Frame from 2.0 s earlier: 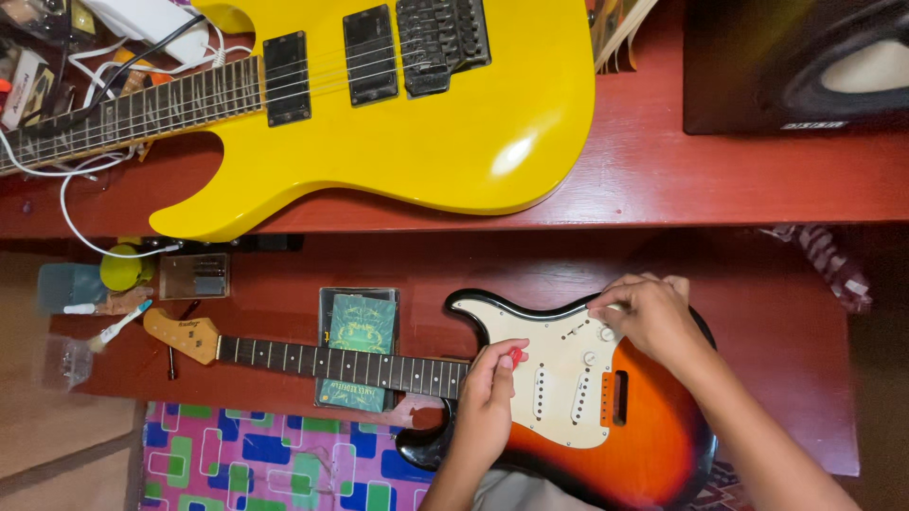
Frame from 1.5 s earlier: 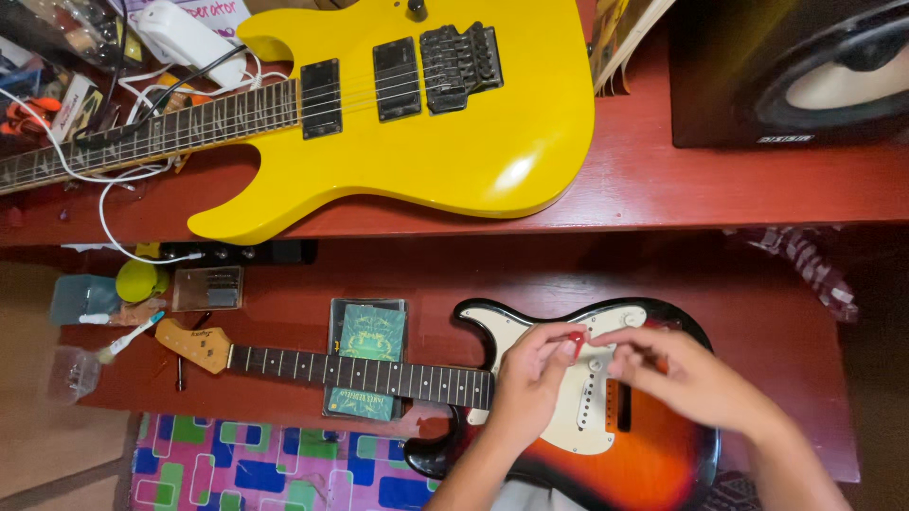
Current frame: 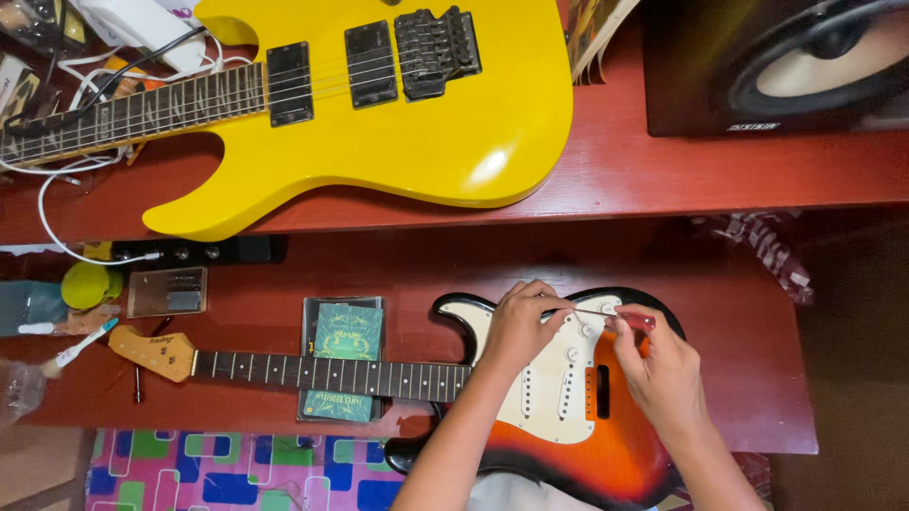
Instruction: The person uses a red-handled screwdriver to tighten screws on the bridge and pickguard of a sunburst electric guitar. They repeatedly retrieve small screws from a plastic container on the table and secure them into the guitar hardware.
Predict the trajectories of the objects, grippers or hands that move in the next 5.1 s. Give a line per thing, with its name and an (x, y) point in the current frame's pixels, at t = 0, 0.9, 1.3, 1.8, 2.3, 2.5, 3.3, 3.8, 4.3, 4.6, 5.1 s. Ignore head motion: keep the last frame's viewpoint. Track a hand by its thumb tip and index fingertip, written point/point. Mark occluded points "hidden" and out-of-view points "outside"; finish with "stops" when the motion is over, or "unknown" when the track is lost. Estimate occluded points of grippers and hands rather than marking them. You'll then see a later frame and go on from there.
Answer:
red-handled screwdriver: (632, 321) (609, 308) (612, 307) (591, 296) (612, 320) (625, 332) (607, 302) (612, 305) (622, 309) (622, 300) (370, 415)
left hand: (569, 313)/(573, 305) (613, 320)/(622, 301) (623, 317)/(629, 296) (615, 302)/(619, 285) (620, 325)/(632, 312) (647, 353)/(637, 320) (630, 317)/(632, 288) (629, 315)/(641, 291) (640, 318)/(649, 293) (635, 311)/(640, 292) (337, 430)/(362, 404)
right hand: (622, 329)/(622, 316) (607, 332)/(611, 294) (619, 315)/(614, 310) (591, 312)/(589, 274) (611, 333)/(599, 318) (628, 331)/(643, 342) (614, 315)/(612, 301) (621, 317)/(625, 311) (626, 312)/(632, 316) (630, 302)/(644, 313) (398, 436)/(393, 420)

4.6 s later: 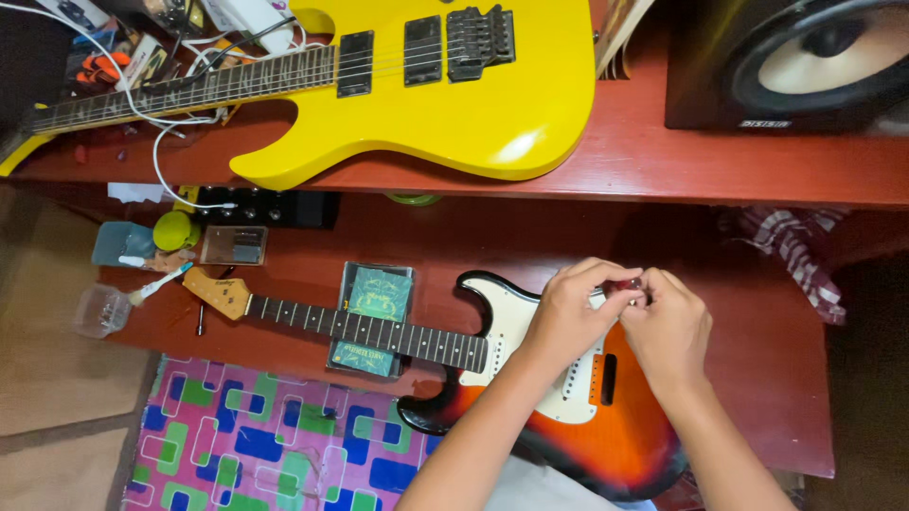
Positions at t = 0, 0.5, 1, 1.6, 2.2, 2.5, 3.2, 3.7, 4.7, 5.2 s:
red-handled screwdriver: (623, 287) (379, 353) (197, 358) (152, 357) (165, 311) (161, 309) (139, 321) (261, 459) outside (670, 432)
left hand: (632, 295)/(637, 276) (349, 353)/(372, 337) (180, 354)/(208, 343) (130, 359)/(156, 346) (60, 308)/(61, 304) (108, 305)/(109, 312) (56, 316)/(53, 315) (216, 428)/(215, 429) (504, 347)/(511, 344) (473, 371)/(473, 362)
right hand: (634, 292)/(646, 304) (402, 378)/(399, 366) (267, 393)/(283, 383) (157, 403)/(161, 409) (154, 343)/(170, 342) (151, 339)/(163, 343) (122, 356)/(125, 359) (214, 476)/(261, 444) outside/(662, 504) (671, 439)/(657, 416)

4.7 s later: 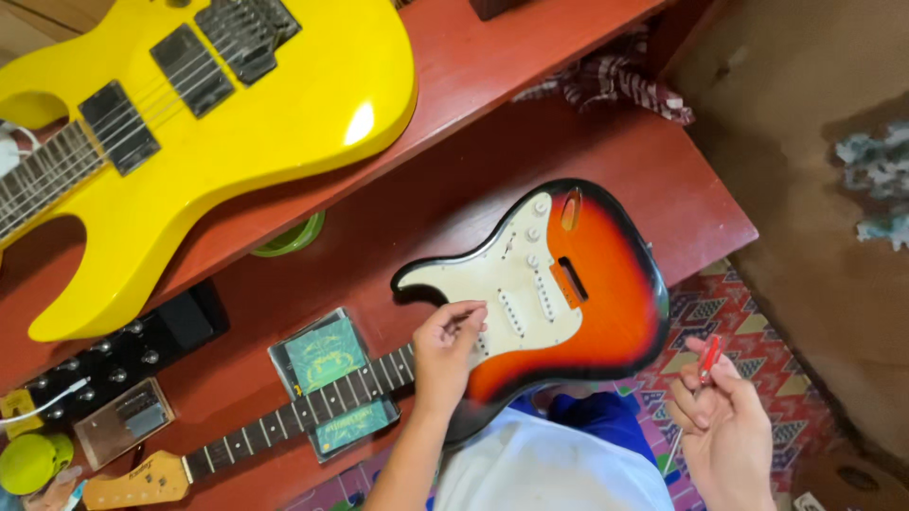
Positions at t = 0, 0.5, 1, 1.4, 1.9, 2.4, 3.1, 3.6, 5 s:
red-handled screwdriver: (707, 361) (658, 281) (415, 483) outside (137, 408) (166, 381) outside outside (592, 265)
chrome guitar bridge: (136, 405) (136, 405) (136, 405) (136, 405) (136, 405) (164, 391) outside outside (565, 282)
left hand: (480, 313)/(484, 306) (468, 355)/(462, 346) (407, 509)/outside outside outside outside outside outside (570, 310)/(562, 295)
right hand: (716, 367)/(690, 343) (663, 286)/(640, 276) outside/(399, 509) outside (132, 417)/(149, 407) (171, 400)/(189, 383) outside outside (573, 280)/(589, 283)

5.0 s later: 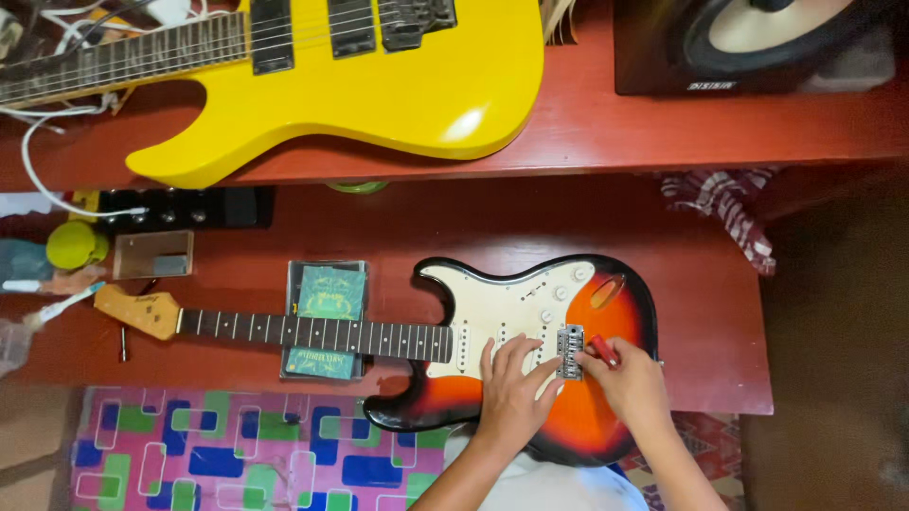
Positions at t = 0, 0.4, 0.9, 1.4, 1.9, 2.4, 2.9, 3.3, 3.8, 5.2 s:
red-handled screwdriver: (604, 351) (607, 345) (611, 357) (194, 394) (88, 377) (11, 369) outside outside outside outside
clear plastic container of screws: (10, 345) (10, 345) (10, 345) (10, 345) (10, 345) (10, 345) (10, 345) (10, 345) (9, 351) outside
left hand: (560, 380)/(560, 362) (559, 379)/(564, 361) (483, 408)/(495, 379) (173, 430)/(193, 401) (84, 400)/(89, 393) (6, 381)/(7, 378) outside outside outside outside
right hand: (578, 354)/(592, 364) (580, 349)/(591, 360) (589, 350)/(594, 354) (179, 396)/(177, 397) (64, 380)/(100, 395) (74, 333)/(84, 325) (102, 343)/(113, 332) outside/(17, 351) outside/(17, 345) (44, 354)/(76, 340)

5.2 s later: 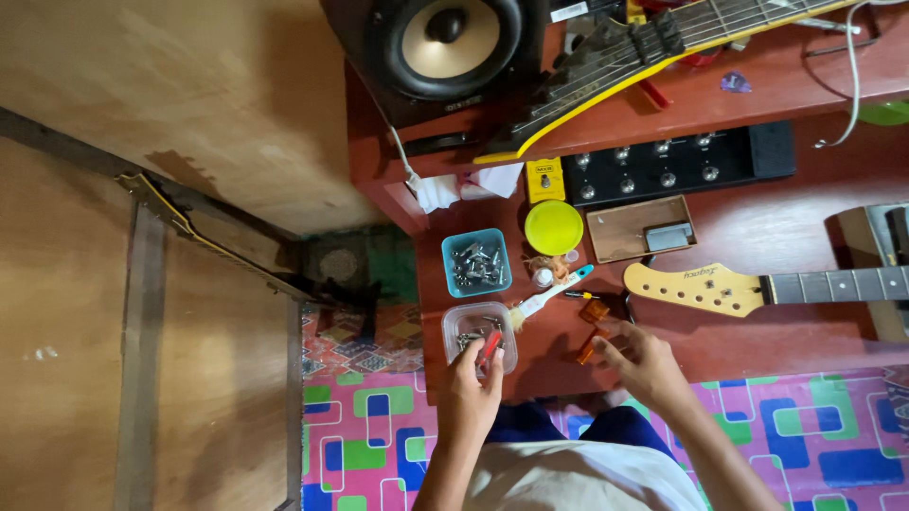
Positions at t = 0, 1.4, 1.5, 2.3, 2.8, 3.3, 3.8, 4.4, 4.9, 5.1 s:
red-handled screwdriver: (489, 349) (565, 340) (565, 343) (441, 358) (443, 358) (446, 360) (445, 359) (447, 357) (445, 359) (438, 366)
left hand: (499, 354)/(489, 343) (571, 345)/(572, 352) (574, 347)/(563, 362) (451, 357)/(448, 353) (451, 369)/(452, 367) (456, 364)/(454, 367) (455, 362)/(451, 365) (456, 364)/(453, 367) (454, 363)/(452, 360) (447, 367)/(441, 350)
right hand: (596, 343)/(596, 326) (623, 346)/(609, 348) (605, 356)/(604, 360) (507, 349)/(517, 333) (509, 339)/(512, 349) (497, 342)/(487, 338) (469, 361)/(471, 361) (479, 349)/(484, 358) (473, 349)/(473, 352) (474, 349)/(470, 348)

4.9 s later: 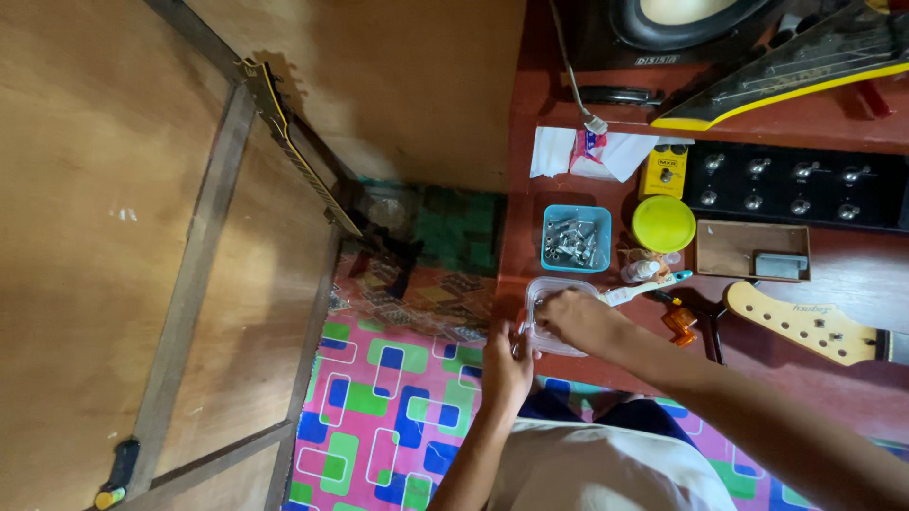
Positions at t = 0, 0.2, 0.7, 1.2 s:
red-handled screwdriver: (518, 325) (513, 330) (815, 400) outside
left hand: (527, 331)/(524, 328) (524, 332)/(518, 315) (843, 404)/(830, 408) outside
right hand: (544, 324)/(543, 327) (555, 322)/(551, 320) (802, 394)/(795, 382) outside

